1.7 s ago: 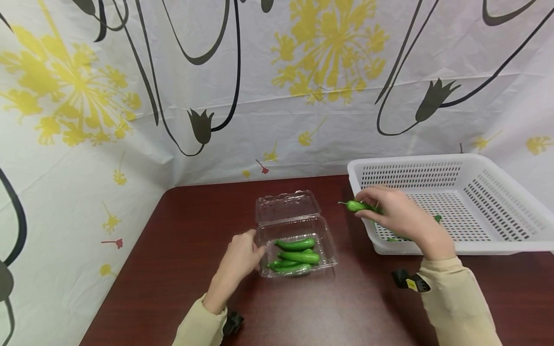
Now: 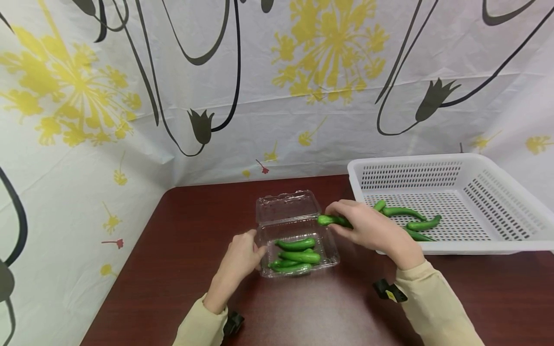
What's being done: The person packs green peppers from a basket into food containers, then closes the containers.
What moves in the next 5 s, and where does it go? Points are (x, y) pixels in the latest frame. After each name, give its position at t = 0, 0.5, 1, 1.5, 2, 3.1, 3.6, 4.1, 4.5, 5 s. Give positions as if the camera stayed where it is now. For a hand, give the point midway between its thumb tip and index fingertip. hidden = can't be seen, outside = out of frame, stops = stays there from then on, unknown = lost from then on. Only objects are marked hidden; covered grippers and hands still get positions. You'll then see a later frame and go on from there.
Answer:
green pepper with a lighter stem end: (333, 221) (325, 225) (317, 232) (311, 239) (307, 246) (299, 250) (299, 253) (297, 249) (299, 250) (302, 248)
right hand: (333, 223) (326, 226) (320, 232) (314, 240) (312, 246) (306, 254) (307, 255) (306, 250) (311, 247) (315, 239)

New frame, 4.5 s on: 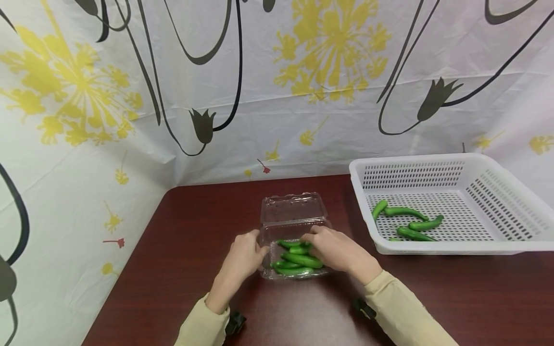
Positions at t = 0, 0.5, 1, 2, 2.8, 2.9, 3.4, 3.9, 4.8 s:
right hand: (312, 247) (317, 238) (327, 225) (353, 212) (368, 209) (369, 209) (373, 211) (381, 209) (394, 210)

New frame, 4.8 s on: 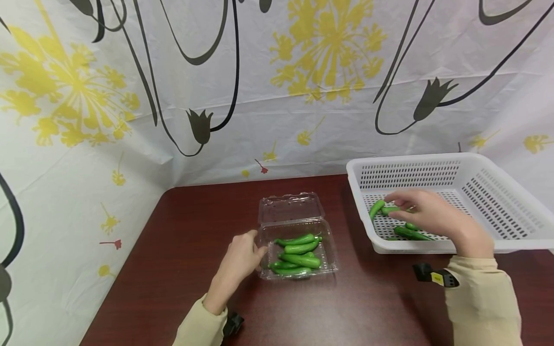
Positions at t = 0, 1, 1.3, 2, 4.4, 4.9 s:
right hand: (391, 210) (405, 217) (408, 220) (411, 229) unknown

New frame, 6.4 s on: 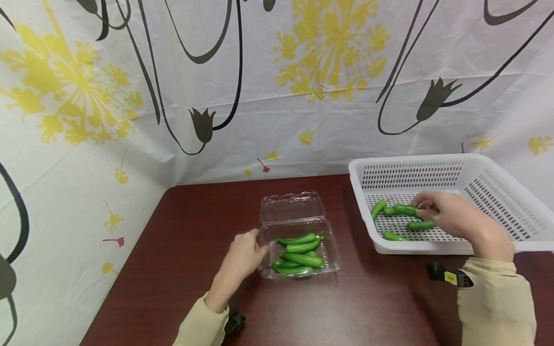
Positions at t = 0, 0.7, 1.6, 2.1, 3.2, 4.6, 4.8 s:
dark green pepper with a thin stem: (409, 210) (397, 207) (382, 209) (374, 210) (353, 212) (326, 225) (322, 229)
right hand: (420, 211) (406, 209) (389, 210) (383, 212) (363, 214) (335, 227) (331, 229)

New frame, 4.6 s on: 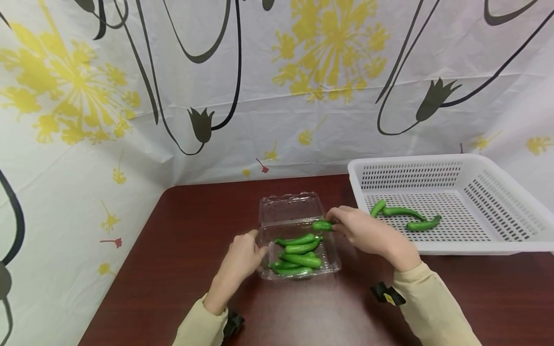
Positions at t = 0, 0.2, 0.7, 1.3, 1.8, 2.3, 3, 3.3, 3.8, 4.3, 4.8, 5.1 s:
dark green pepper with a thin stem: (325, 226) (321, 230) (316, 234) (311, 239) (306, 247) (302, 250) (299, 251) (298, 251) (296, 251) (295, 251) (300, 251) (300, 251)
right hand: (334, 227) (330, 230) (326, 234) (320, 237) (316, 244) (313, 249) (311, 252) (309, 252) (305, 251) (304, 249) (307, 244) (312, 237)

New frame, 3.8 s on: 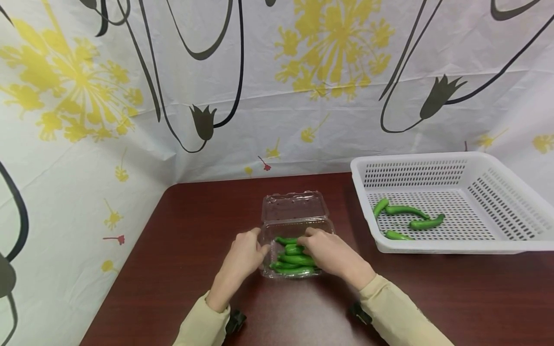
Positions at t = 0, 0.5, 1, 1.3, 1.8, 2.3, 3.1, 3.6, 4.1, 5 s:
right hand: (307, 249) (306, 247) (309, 242) (314, 235) (326, 222) (339, 216) (350, 209) (359, 204) (366, 203) (379, 202)

